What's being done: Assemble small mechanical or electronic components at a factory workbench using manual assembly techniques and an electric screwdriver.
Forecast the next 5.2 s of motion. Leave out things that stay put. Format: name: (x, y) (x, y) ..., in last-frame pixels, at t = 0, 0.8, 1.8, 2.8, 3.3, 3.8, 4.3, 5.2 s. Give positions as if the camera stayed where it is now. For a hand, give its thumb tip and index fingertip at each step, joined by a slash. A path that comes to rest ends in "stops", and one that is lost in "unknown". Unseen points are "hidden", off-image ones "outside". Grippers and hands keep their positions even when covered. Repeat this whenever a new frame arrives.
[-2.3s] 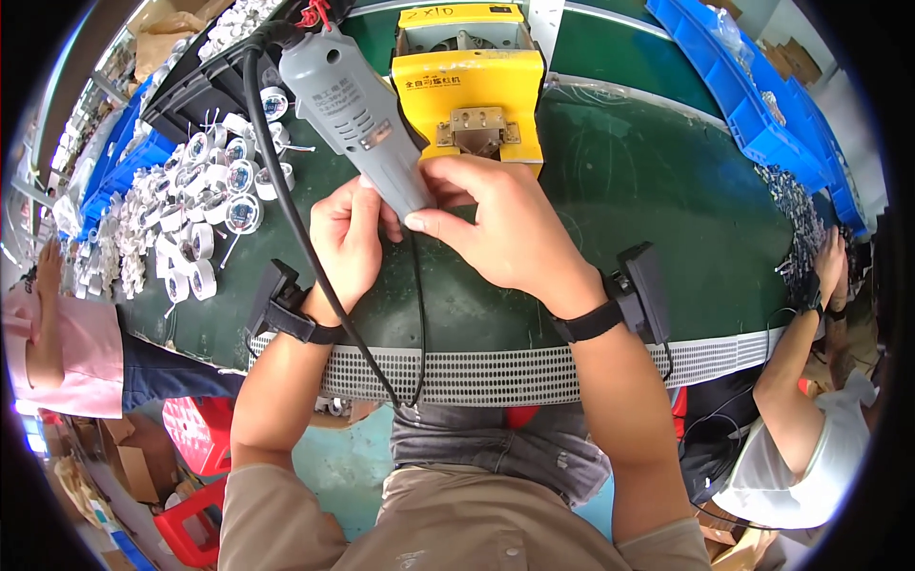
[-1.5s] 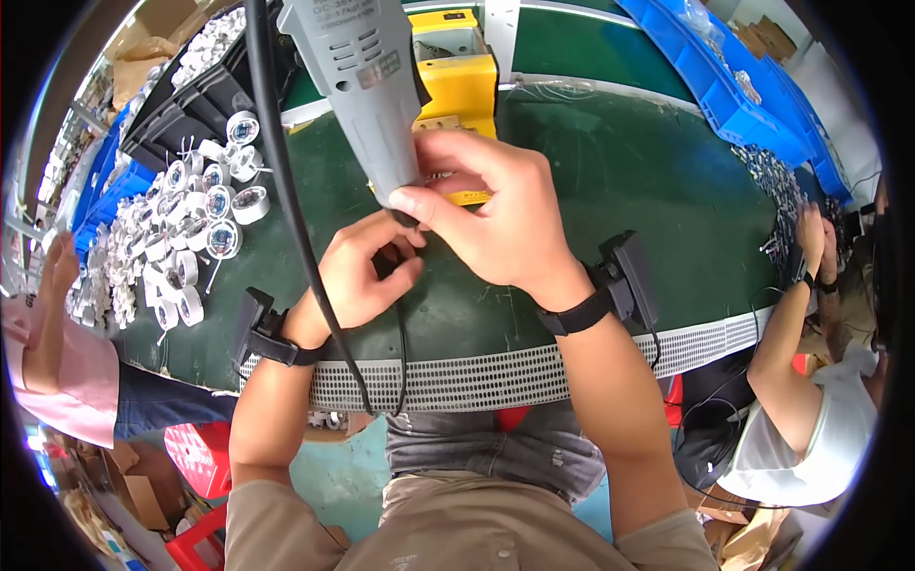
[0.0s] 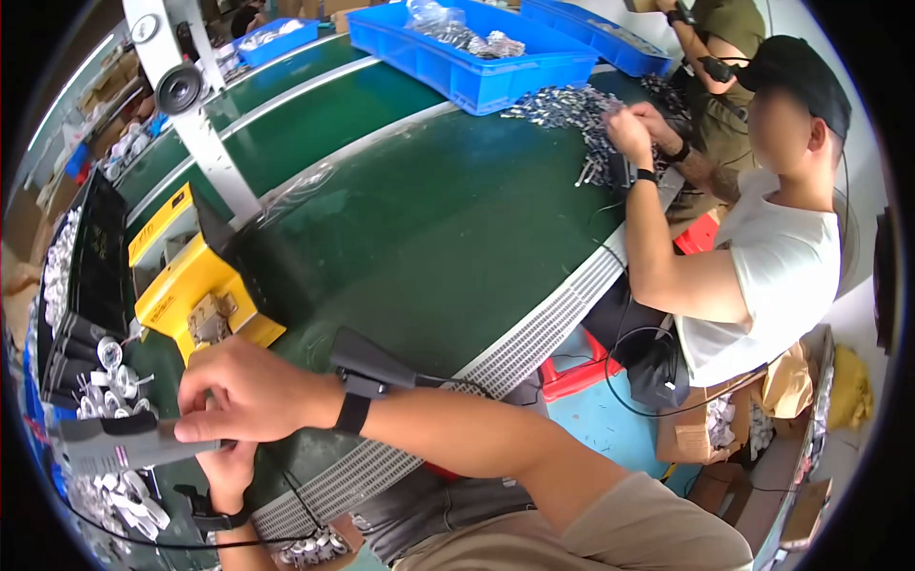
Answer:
grey electric screwdriver: (131, 443) (161, 424) (151, 413) (154, 417) (152, 405) (148, 403) (150, 411) (156, 415)
left hand: (254, 423)/(220, 388) (287, 438)/(274, 416) (291, 439)/(275, 415) (283, 439)/(267, 422) (280, 429)/(263, 404) (280, 432)/(261, 405) (276, 433)/(259, 404) (284, 443)/(255, 407)
right hand: (188, 438)/(199, 411) (184, 391)/(206, 434) (189, 429)/(208, 440) (191, 427)/(220, 430) (185, 415)/(217, 425) (179, 411)/(208, 421) (182, 410)/(215, 427) (201, 434)/(213, 439)

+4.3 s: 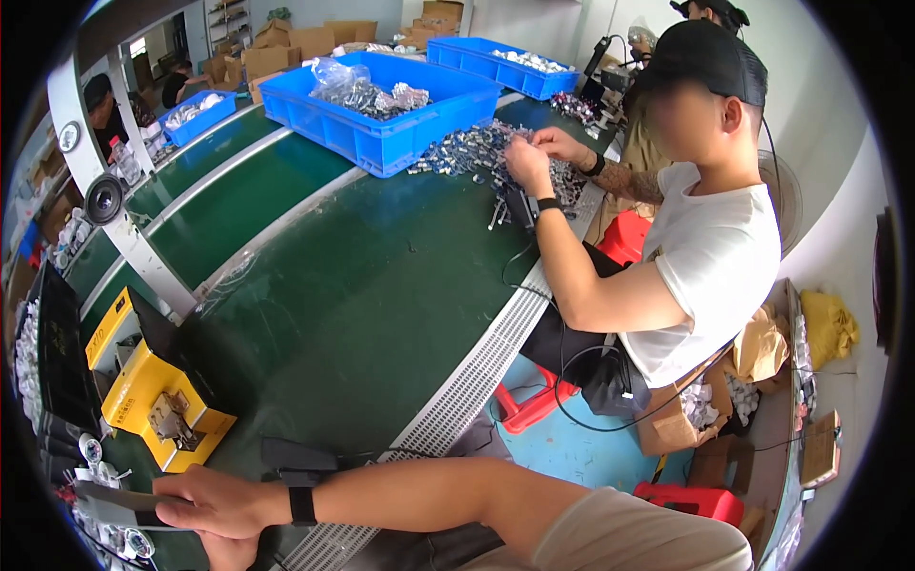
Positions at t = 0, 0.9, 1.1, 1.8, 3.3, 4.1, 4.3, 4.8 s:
right hand: (156, 507)/(190, 519) (176, 527)/(190, 530) (176, 513)/(190, 518) (167, 514)/(187, 514) (167, 518)/(187, 515) (167, 519)/(189, 516) (164, 513)/(192, 516) (165, 498)/(198, 512)

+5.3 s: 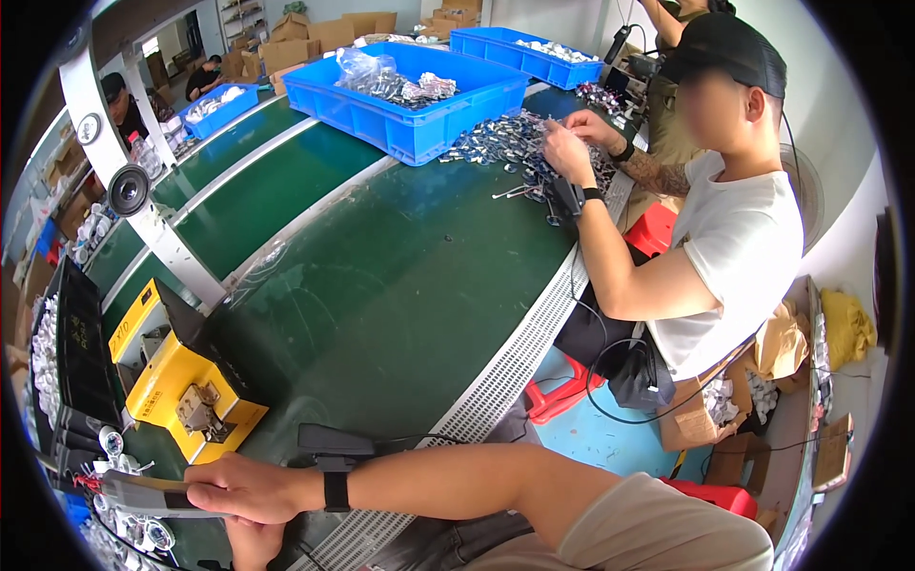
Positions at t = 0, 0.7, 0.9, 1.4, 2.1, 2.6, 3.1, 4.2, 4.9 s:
left hand: (280, 506)/(264, 481) (282, 503)/(264, 480) (281, 500)/(259, 475) (277, 497)/(253, 470) (262, 500)/(242, 478) (263, 504)/(255, 487) (268, 504)/(263, 482) (284, 506)/(262, 475) (285, 506)/(263, 479)
right hand: (188, 493)/(222, 504) (190, 486)/(226, 496) (191, 487)/(231, 498) (200, 510)/(219, 491) (219, 566)/(179, 496) (212, 531)/(205, 496) (221, 546)/(200, 503) (211, 526)/(191, 489) (216, 537)/(193, 495)

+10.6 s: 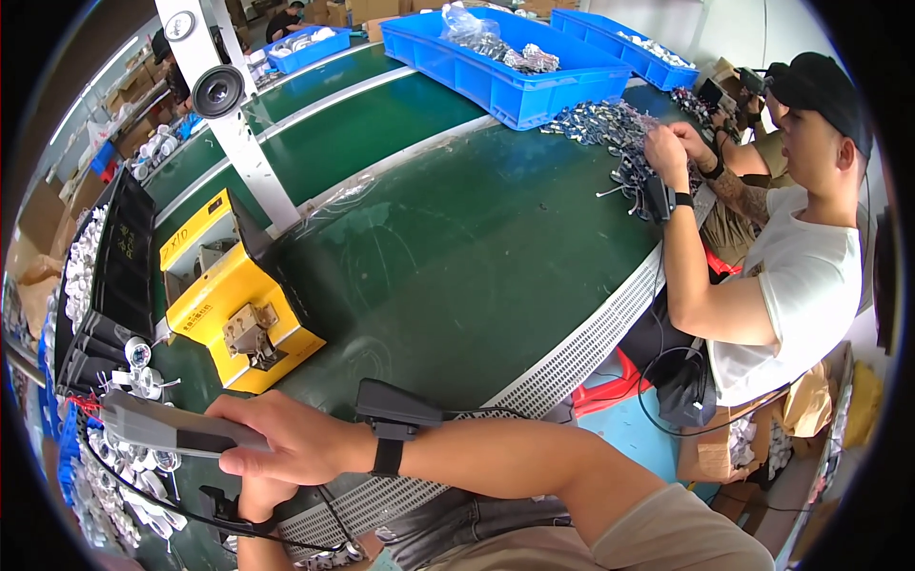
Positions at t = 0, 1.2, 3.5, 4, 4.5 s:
right hand: (223, 468)/(215, 429) (222, 445)/(235, 445) (233, 483)/(233, 439) (229, 469)/(235, 435) (228, 473)/(232, 439)

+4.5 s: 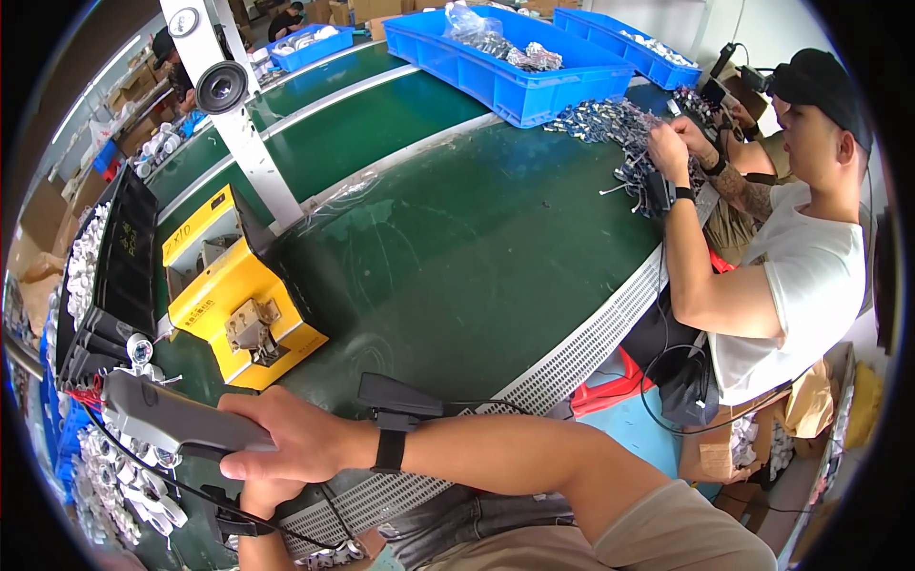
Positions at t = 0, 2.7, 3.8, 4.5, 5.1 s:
grey electric screwdriver: (182, 423) (198, 421) (198, 425) (188, 408) (199, 353)
white round component with wire: hidden hidden hidden (477, 164) (399, 236)
left hand: (307, 456)/(291, 424) (326, 465)/(311, 424) (326, 467)/(313, 436) (312, 430)/(300, 416) (341, 450)/(327, 461)
right hand: (228, 471)/(233, 437) (230, 475)/(233, 440) (235, 480)/(234, 441) (362, 147)/(370, 146) (393, 254)/(394, 208)

